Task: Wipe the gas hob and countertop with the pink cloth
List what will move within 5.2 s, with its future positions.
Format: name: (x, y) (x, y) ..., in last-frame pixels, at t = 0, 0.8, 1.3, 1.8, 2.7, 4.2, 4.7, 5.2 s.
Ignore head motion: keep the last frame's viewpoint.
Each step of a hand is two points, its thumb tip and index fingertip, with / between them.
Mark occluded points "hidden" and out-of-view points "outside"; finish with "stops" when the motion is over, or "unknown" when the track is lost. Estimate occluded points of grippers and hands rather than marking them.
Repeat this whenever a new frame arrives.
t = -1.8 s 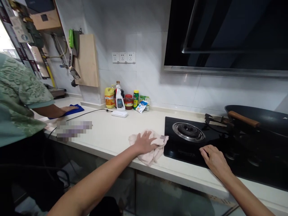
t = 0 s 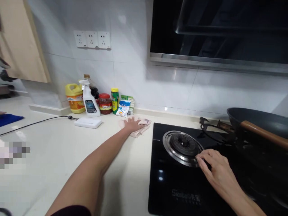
pink cloth: (137, 126) (143, 146) outside outside (160, 129) (245, 161) (202, 160) (203, 214)
left hand: (145, 125)/(140, 120) (152, 148)/(149, 138) outside/(146, 208) outside/(175, 194) (168, 126)/(164, 122) (256, 166)/(251, 159) (246, 192)/(244, 180) outside/(205, 196)
right hand: (199, 160)/(197, 161) (202, 158)/(201, 161) (202, 164)/(200, 167) (210, 160)/(207, 162) (197, 166)/(196, 172) (233, 160)/(227, 163) (233, 160)/(226, 164) (220, 160)/(217, 164)

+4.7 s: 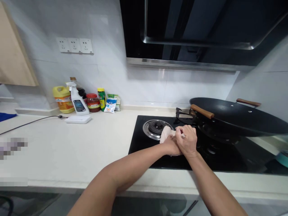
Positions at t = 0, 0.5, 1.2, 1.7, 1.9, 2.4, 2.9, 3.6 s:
pink cloth: (167, 136) (159, 163) (144, 139) (141, 126) (141, 123) (135, 119) (124, 121) (110, 140)
left hand: (189, 149)/(190, 143) (161, 181)/(163, 154) (148, 143)/(145, 130) (145, 126)/(143, 120) (144, 123)/(142, 117) (139, 117)/(136, 114) (126, 120)/(122, 116) (110, 143)/(109, 133)
right hand: (178, 129)/(176, 133) (174, 132)/(173, 135) (165, 137)/(165, 141) (162, 139)/(162, 143) (160, 141)/(161, 144) (159, 144)/(160, 145) (160, 142)/(161, 145) (162, 142)/(164, 145)

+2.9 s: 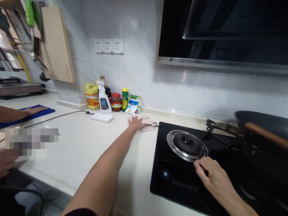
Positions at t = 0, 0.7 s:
pink cloth: (145, 125) (131, 145)
left hand: (147, 124)/(143, 118) (131, 150)/(130, 137)

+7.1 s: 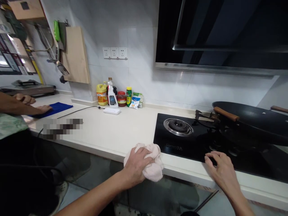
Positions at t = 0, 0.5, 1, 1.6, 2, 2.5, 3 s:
pink cloth: (148, 161) (190, 176) (180, 166) (148, 146) (179, 151) (159, 154) (167, 161)
left hand: (150, 169)/(155, 163) (191, 188)/(204, 174) (166, 181)/(172, 159) (136, 141)/(137, 139) (136, 144)/(138, 142) (139, 143)/(139, 141) (137, 142)/(137, 140)
right hand: (207, 159)/(206, 157) (222, 164)/(218, 160) (171, 176)/(172, 160) (147, 145)/(148, 137) (177, 145)/(177, 142) (153, 152)/(155, 146) (163, 159)/(167, 157)

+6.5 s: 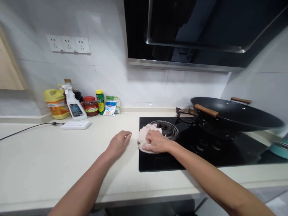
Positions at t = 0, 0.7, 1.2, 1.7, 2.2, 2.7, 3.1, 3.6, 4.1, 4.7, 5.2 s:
pink cloth: (148, 138) (184, 135) (184, 135) (164, 153) (207, 159) (220, 159) (236, 161) (226, 143) (216, 141) (205, 138) (189, 127)
left hand: (130, 134)/(132, 135) (133, 139)/(134, 140) (134, 140)/(135, 140) (136, 140)/(135, 141) (136, 141)/(136, 141) (137, 142)/(137, 143) stops
right hand: (143, 149)/(149, 144) (177, 136)/(180, 134) (174, 134)/(180, 133) (160, 160)/(160, 153) (207, 164)/(201, 152) (216, 158)/(211, 148) (231, 158)/(226, 151) (214, 134)/(214, 134) unknown

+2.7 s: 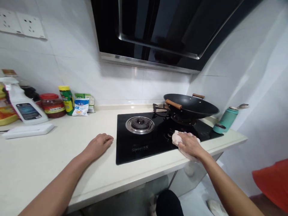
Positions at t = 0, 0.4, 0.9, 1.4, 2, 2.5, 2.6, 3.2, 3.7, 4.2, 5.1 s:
pink cloth: (184, 143) (194, 142) (188, 130) (182, 129) (175, 128) (163, 121) (162, 121) (141, 142) (181, 143) (158, 147) (129, 151)
left hand: (113, 140)/(114, 142) (114, 140)/(113, 142) (115, 140)/(114, 142) (114, 141)/(114, 142) (115, 142)/(114, 142) (114, 141)/(114, 142) (114, 141)/(114, 141) (114, 141)/(114, 142) (115, 141)/(114, 142) (116, 140)/(115, 142) (119, 141)/(120, 142)
right hand: (181, 142)/(178, 136) (191, 141)/(188, 136) (180, 124)/(181, 124) unknown

